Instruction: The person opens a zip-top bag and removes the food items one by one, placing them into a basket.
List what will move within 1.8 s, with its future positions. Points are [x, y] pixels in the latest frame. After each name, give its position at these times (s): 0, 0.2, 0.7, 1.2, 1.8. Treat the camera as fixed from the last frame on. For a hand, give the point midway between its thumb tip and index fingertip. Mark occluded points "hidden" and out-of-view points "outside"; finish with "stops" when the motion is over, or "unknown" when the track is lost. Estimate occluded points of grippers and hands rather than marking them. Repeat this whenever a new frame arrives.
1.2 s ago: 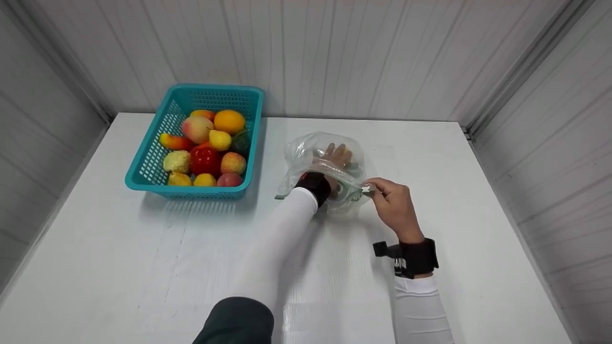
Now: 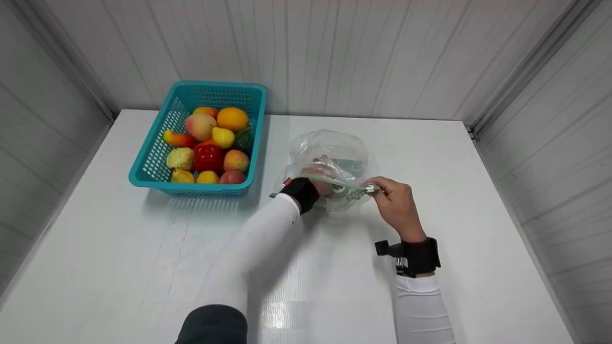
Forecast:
small yellow lemon: hidden hidden [331, 193] [322, 205] hidden
left hand: [330, 174] [330, 177] [333, 192] [326, 205] unknown

